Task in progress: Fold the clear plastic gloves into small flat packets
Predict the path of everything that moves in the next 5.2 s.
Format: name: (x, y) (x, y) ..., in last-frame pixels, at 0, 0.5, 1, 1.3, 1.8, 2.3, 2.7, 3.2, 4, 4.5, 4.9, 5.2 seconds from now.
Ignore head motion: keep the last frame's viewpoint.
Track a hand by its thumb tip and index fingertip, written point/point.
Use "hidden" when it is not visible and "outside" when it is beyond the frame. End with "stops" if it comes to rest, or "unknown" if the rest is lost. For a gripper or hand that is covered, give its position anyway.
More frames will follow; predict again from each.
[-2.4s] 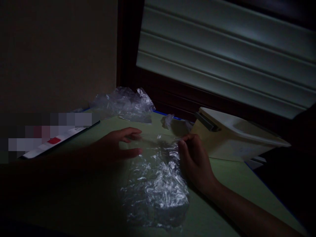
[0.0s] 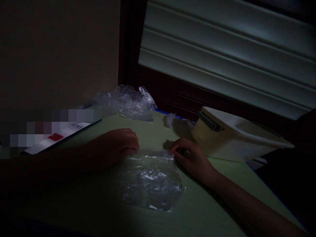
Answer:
clear plastic glove: (152, 179) (153, 178) (154, 177) (152, 177) (148, 179) (148, 176) (155, 176) (154, 177) (155, 171) (153, 166) (154, 164) (154, 164)
left hand: (132, 147)/(134, 156) (127, 155)/(131, 161) unknown
right hand: (175, 152)/(171, 154) (180, 157)/(172, 161) (176, 159)/(166, 159) (166, 161)/(158, 162) (153, 177)/(144, 153) (161, 203)/(156, 158) (181, 185)/(169, 163) (170, 153)/(173, 155) (176, 148)/(176, 146) (166, 155)/(169, 154) (167, 152)/(169, 153) (168, 153)/(169, 153)

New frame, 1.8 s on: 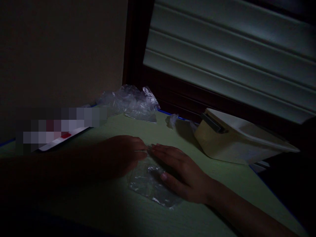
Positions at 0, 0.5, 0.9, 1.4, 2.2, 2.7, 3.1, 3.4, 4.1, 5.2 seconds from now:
clear plastic glove: (153, 178) (153, 176) (159, 176) (158, 176) (160, 171) (158, 166) (159, 164) (159, 163) (157, 164) (157, 159)
left hand: (136, 158)/(142, 162) (135, 157)/(143, 160) (135, 157)/(143, 159) (135, 157)/(141, 160) (147, 151)/(142, 152) (146, 147)/(142, 149) (143, 145)/(143, 149) (143, 144)/(143, 148) (138, 145)/(143, 153) (131, 154)/(148, 158)
right hand: (159, 176)/(149, 153) (166, 202)/(161, 158) (186, 185)/(173, 163) (174, 154)/(176, 155) (180, 149)/(181, 147) (170, 156)/(174, 154) (172, 153)/(173, 153) (172, 153)/(174, 153) (177, 158)/(167, 159) (174, 165)/(166, 168)

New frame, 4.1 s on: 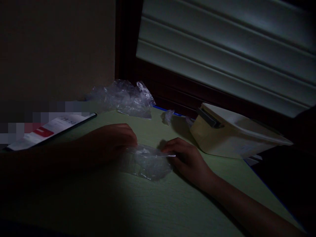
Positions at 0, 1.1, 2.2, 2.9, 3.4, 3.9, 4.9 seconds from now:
clear plastic glove: (150, 162) (149, 156) (149, 152) (151, 153) (149, 153) (151, 154) (149, 147)
left hand: (129, 142)/(135, 151) (121, 153)/(139, 156) unknown
right hand: (171, 155)/(160, 156) (166, 163)/(159, 165) (170, 145)/(173, 148) (164, 150)/(168, 149) (165, 153)/(163, 144) (174, 155)/(165, 153) (153, 172)/(150, 152)

